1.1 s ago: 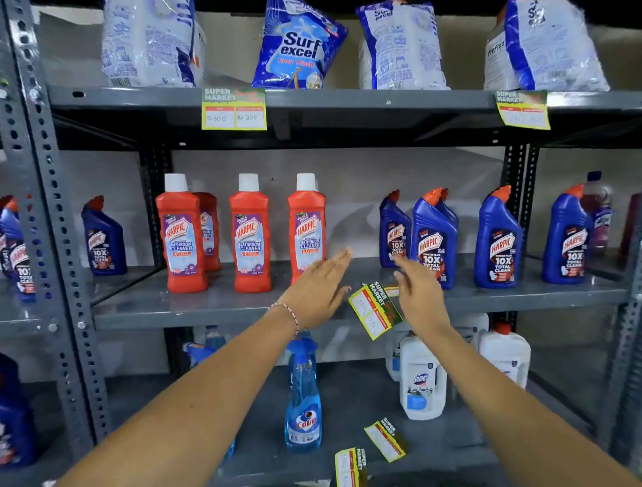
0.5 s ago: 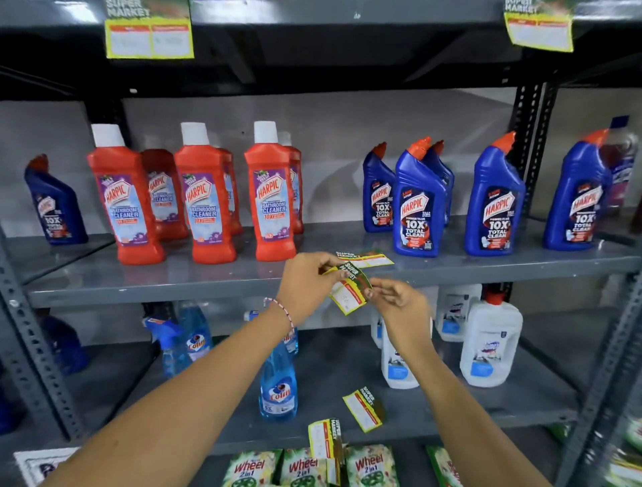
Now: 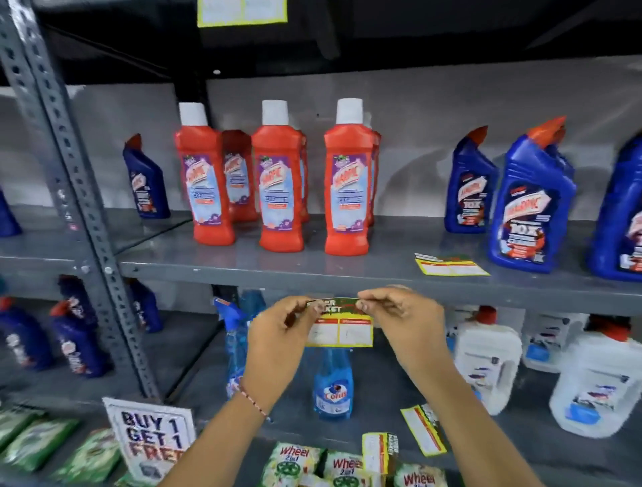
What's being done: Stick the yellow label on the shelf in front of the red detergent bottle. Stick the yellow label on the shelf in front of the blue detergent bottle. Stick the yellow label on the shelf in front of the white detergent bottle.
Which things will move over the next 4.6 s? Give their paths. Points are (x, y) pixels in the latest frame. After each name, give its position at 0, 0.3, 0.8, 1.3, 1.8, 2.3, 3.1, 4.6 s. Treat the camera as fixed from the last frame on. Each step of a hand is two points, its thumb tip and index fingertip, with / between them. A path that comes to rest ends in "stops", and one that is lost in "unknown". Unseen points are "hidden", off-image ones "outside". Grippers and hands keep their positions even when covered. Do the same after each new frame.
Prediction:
yellow supermarket price label: (339, 322) (270, 301) (263, 297) (250, 298) (250, 298) (250, 298) hidden hidden
yellow supermarket price label: (450, 266) (450, 266) (450, 266) (450, 266) (443, 266) (500, 275) outside hidden
yellow supermarket price label: (425, 429) (425, 429) (425, 429) (425, 429) (425, 429) (425, 429) hidden (469, 473)
left hand: (317, 307)/(322, 308) (244, 281)/(240, 285) (238, 272)/(220, 286) (313, 259)/(308, 253) (430, 259)/(428, 255) (477, 252)/(477, 246) outside/(625, 303) (467, 447)/(468, 447)
right hand: (362, 306)/(359, 298) (283, 285)/(278, 277) (272, 279)/(268, 274) (387, 262)/(380, 252) (443, 262)/(467, 236) (506, 252)/(510, 246) outside (487, 471)/(485, 466)

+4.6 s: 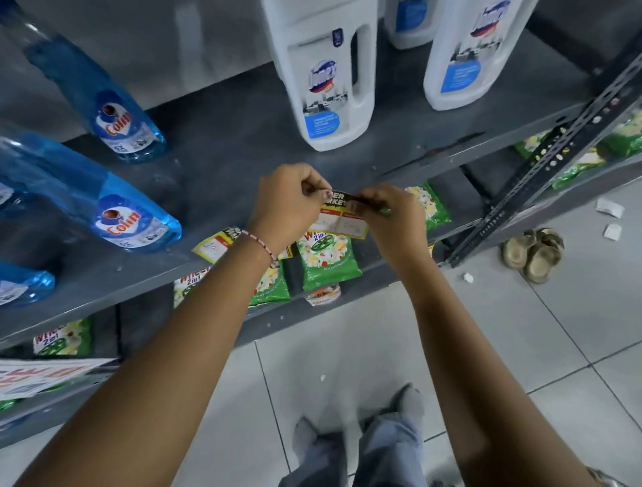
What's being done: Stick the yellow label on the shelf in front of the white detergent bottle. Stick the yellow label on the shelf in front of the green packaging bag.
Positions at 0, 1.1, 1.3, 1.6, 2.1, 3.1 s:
yellow supermarket price label: (339, 215) (423, 189) (423, 186) (428, 187) (428, 187) hidden
yellow supermarket price label: (220, 245) (220, 245) (220, 245) (220, 245) (172, 296) (98, 319)
left hand: (327, 190)/(327, 191) (413, 176)/(401, 190) (404, 178)/(386, 193) (273, 225)/(264, 202) (164, 287)/(158, 284) (77, 314)/(45, 327)
right hand: (354, 204)/(352, 200) (441, 167)/(471, 160) (448, 171)/(470, 181) (308, 248)/(313, 244) (194, 283)/(190, 272) (135, 289)/(160, 295)

